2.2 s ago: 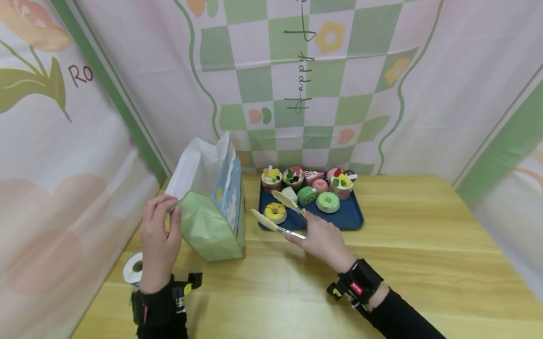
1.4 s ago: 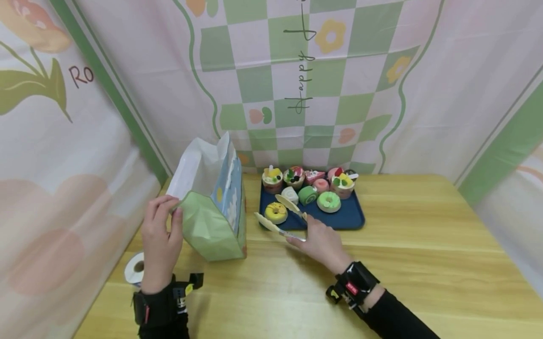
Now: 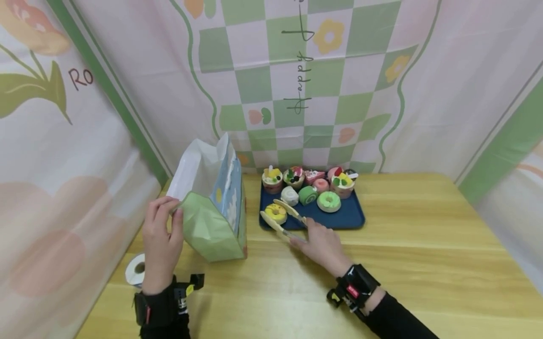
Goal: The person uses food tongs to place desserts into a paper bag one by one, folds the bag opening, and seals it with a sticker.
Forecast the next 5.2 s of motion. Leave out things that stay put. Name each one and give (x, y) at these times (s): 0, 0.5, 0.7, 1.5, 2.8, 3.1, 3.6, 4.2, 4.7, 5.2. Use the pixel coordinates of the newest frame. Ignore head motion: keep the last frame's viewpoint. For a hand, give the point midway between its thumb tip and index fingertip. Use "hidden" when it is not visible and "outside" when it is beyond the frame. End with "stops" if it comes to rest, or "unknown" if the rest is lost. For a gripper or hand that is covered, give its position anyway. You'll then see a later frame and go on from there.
cream-tipped metal food tongs: (290, 224) (291, 219) (293, 216) (294, 200) (280, 176) (276, 172) (252, 168) (228, 175) (236, 175) (256, 175)
yellow donut: (276, 213) (275, 208) (275, 203) (275, 186) (254, 158) (248, 155) (221, 151) (200, 162) hidden hidden
right hand: (308, 230) (308, 224) (310, 221) (311, 209) (299, 188) (294, 186) (271, 174) (252, 189) (256, 184) (275, 188)

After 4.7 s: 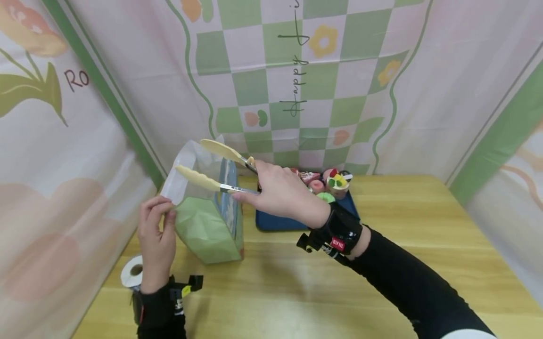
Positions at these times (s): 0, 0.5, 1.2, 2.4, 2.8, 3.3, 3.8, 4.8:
cream-tipped metal food tongs: (232, 175) (252, 175) (279, 177) (323, 196) (332, 203) (338, 212) (340, 216) (341, 220)
right hand: (252, 184) (271, 188) (297, 190) (337, 202) (348, 209) (354, 217) (358, 222) (359, 228)

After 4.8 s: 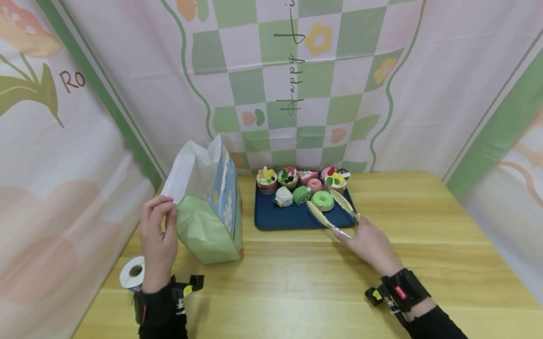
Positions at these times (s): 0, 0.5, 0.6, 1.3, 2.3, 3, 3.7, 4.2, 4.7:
cream-tipped metal food tongs: (339, 218) (338, 217) (338, 217) (338, 216) (335, 197) (315, 175) (302, 164) (283, 160) (264, 161)
green donut: (322, 200) (322, 200) (322, 200) (323, 200) (314, 178) (290, 157) (273, 145) (251, 140) (231, 143)
right hand: (357, 225) (355, 225) (355, 225) (356, 224) (351, 206) (333, 188) (321, 181) (302, 175) (285, 178)

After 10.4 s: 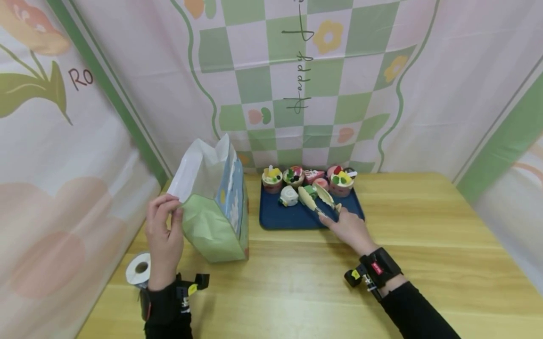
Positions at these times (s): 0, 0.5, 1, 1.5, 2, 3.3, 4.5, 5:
cream-tipped metal food tongs: (324, 206) (326, 205) (325, 197) (318, 187) (299, 173) (241, 172) (244, 179) (271, 174)
green swiss roll cake: (311, 192) (311, 190) (309, 182) (299, 170) (274, 152) (208, 154) hidden hidden
right hand: (342, 212) (342, 211) (341, 206) (333, 196) (318, 187) (266, 187) (270, 195) (292, 191)

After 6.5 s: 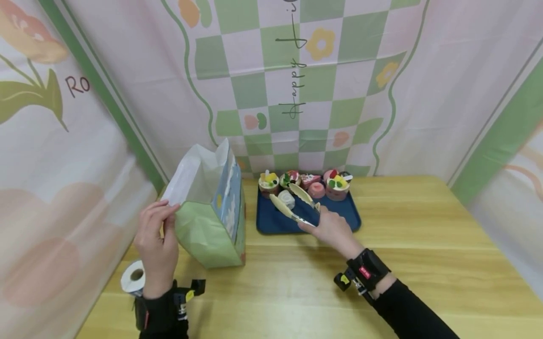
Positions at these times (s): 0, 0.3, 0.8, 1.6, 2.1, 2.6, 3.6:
cream-tipped metal food tongs: (301, 207) (302, 210) (299, 213) (296, 214) (298, 214) (298, 214) (288, 189)
white cream cake: (286, 199) (286, 199) (286, 199) (286, 199) (286, 199) (286, 199) (272, 170)
right hand: (318, 216) (319, 216) (317, 219) (313, 221) (314, 220) (315, 219) (306, 206)

